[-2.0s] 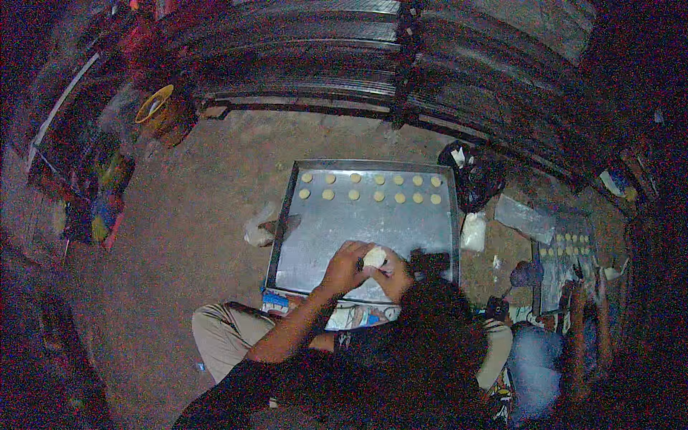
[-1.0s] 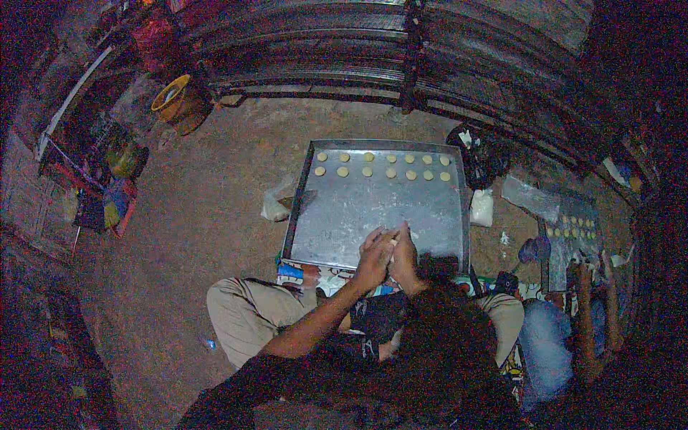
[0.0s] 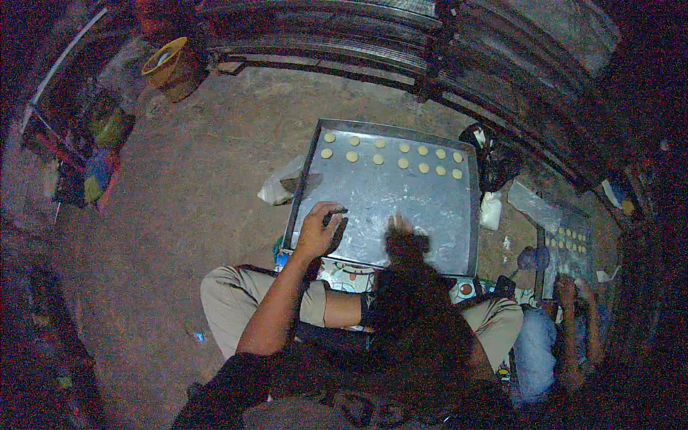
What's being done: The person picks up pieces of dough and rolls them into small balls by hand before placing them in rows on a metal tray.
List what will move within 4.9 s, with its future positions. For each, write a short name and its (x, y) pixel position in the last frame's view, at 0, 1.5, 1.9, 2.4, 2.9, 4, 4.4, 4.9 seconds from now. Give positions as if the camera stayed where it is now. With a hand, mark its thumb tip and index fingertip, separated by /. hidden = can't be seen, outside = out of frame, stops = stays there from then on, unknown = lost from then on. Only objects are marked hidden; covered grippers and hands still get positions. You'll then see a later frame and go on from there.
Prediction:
large lump of pale dough: (399, 223) hidden (371, 237) (407, 222) (442, 206) (390, 235) (389, 243) (437, 240)
right hand: (386, 232)/(388, 213) (412, 187)/(415, 185) (369, 239)/(368, 234) (375, 203)/(377, 196) (437, 202)/(442, 200) (382, 238)/(392, 229) (390, 259)/(382, 242) (436, 241)/(437, 237)

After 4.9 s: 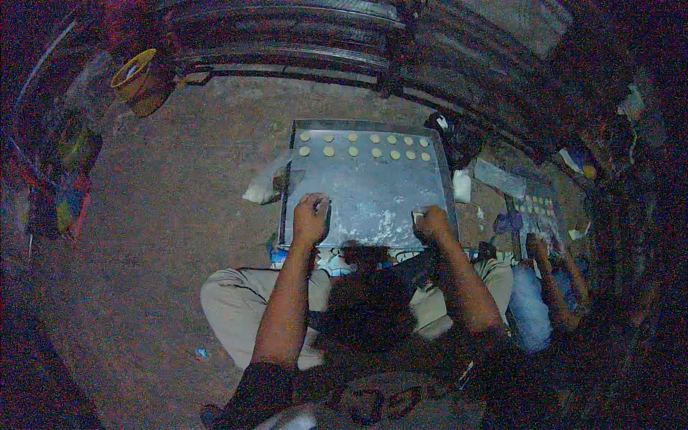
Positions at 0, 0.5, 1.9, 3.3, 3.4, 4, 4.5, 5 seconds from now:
large lump of pale dough: (417, 219) hidden (343, 232) (367, 206) (372, 189) (378, 200) (364, 218) (388, 197)
left hand: (326, 201)/(323, 199) (327, 204)/(325, 201) (325, 199)/(323, 195) (321, 203)/(318, 201) (321, 202)/(319, 198) (325, 204)/(322, 202) (324, 207)/(322, 204) (340, 210)/(339, 204)
right hand: (417, 220)/(416, 216) (349, 234)/(352, 235) (350, 248)/(334, 237) (368, 210)/(362, 203) (369, 192)/(367, 186) (377, 200)/(376, 193) (371, 233)/(357, 222) (400, 192)/(390, 188)

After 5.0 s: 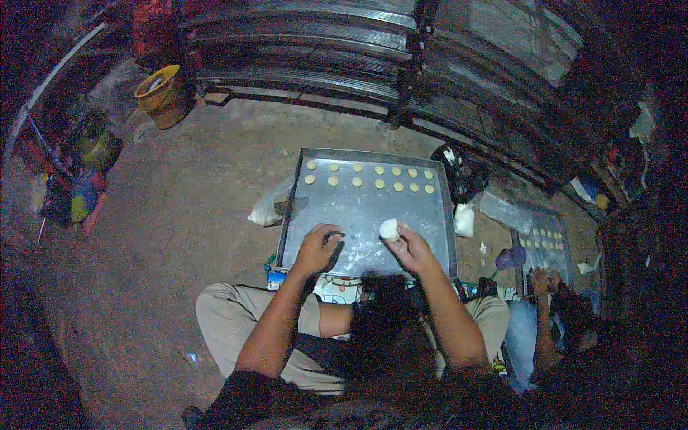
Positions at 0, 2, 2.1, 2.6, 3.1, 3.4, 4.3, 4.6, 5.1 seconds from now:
large lump of pale dough: (389, 229) (356, 241) (349, 238) (351, 246) (357, 241) (357, 242) (360, 244) (351, 251) (343, 250)
left hand: (338, 237)/(339, 232) (361, 246)/(357, 231) (354, 242)/(350, 232) (354, 238)/(356, 237) (357, 241)/(360, 231) (364, 250)/(362, 231) (357, 241)/(365, 229) (352, 238)/(357, 238) (345, 232)/(349, 228)
right hand: (401, 225)/(392, 221) (352, 253)/(355, 232) (352, 254)/(354, 232) (352, 254)/(356, 237) (353, 247)/(355, 244) (362, 238)/(362, 247) (356, 240)/(351, 252) (356, 238)/(345, 246) (346, 253)/(342, 251)

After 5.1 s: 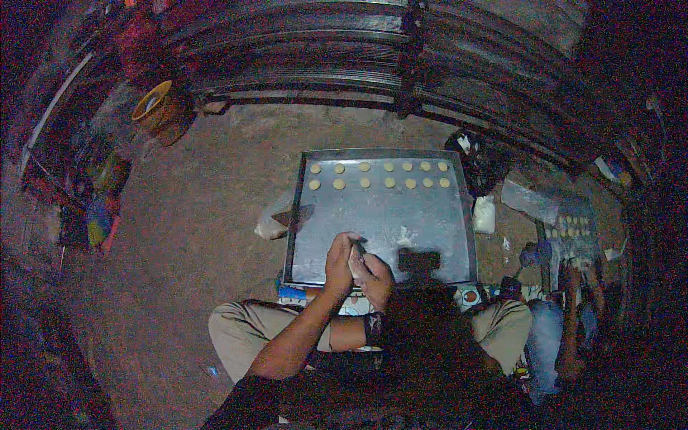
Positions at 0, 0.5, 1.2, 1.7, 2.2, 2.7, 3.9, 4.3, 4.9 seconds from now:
large lump of pale dough: (354, 258) (358, 249) (415, 235) (404, 228) (392, 218) (400, 236) (408, 234) (411, 235) (389, 223)
left hand: (353, 241)/(359, 234) (356, 245)/(357, 239) (425, 259)/(415, 226) (411, 243)/(405, 235) (401, 224)/(391, 220) (394, 242)/(398, 223) (405, 242)/(404, 235) (410, 242)/(412, 233) (390, 232)/(384, 226)
right hand: (357, 260)/(354, 258) (372, 246)/(370, 244) (421, 211)/(418, 220) (415, 208)/(405, 215) (434, 211)/(432, 221) (422, 220)/(426, 225) (430, 230)/(435, 232) (432, 226)/(438, 227) (429, 227)/(433, 231)

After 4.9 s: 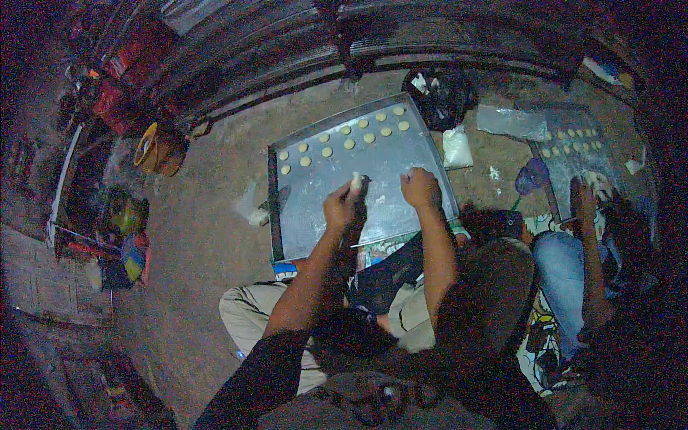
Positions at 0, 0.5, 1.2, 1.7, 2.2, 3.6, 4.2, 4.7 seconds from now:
large lump of pale dough: (356, 183) (330, 227) (330, 235) (350, 203) (361, 192) (378, 192) stops
left hand: (358, 191)/(354, 187) (332, 237)/(326, 236) (324, 239)/(325, 231) (353, 206)/(347, 205) (362, 201)/(361, 198) (370, 200)/(366, 193) (391, 221)/(387, 191) (378, 225)/(378, 191)
right hand: (402, 177)/(411, 180) (394, 177)/(402, 180) (392, 179)/(398, 181) (396, 183)/(401, 186) (392, 183)/(399, 185) (393, 184)/(399, 184) (386, 186)/(393, 186) (395, 185)/(397, 186)

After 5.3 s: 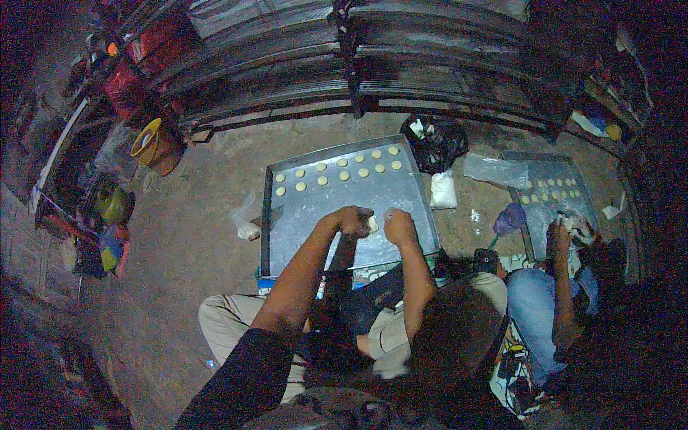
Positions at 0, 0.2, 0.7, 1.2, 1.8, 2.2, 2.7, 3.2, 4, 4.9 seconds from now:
large lump of pale dough: (371, 225) (369, 231) (367, 224) (358, 249) (353, 235) (363, 228) hidden hidden (383, 215) (377, 209)
left hand: (363, 236)/(370, 221) (364, 242)/(371, 223) (367, 227)/(366, 223) (353, 256)/(358, 241) (347, 243)/(346, 234) (305, 253)/(308, 247) (308, 248)/(312, 245) (311, 249)/(315, 249) stops
right hand: (385, 219)/(386, 216) (380, 219)/(383, 217) (382, 216)/(384, 215) (382, 215)/(384, 215) (361, 234)/(366, 232) (356, 241)/(361, 235) (380, 231)/(385, 221) (374, 235)/(377, 223) (382, 211)/(385, 208) (374, 209)/(378, 203)

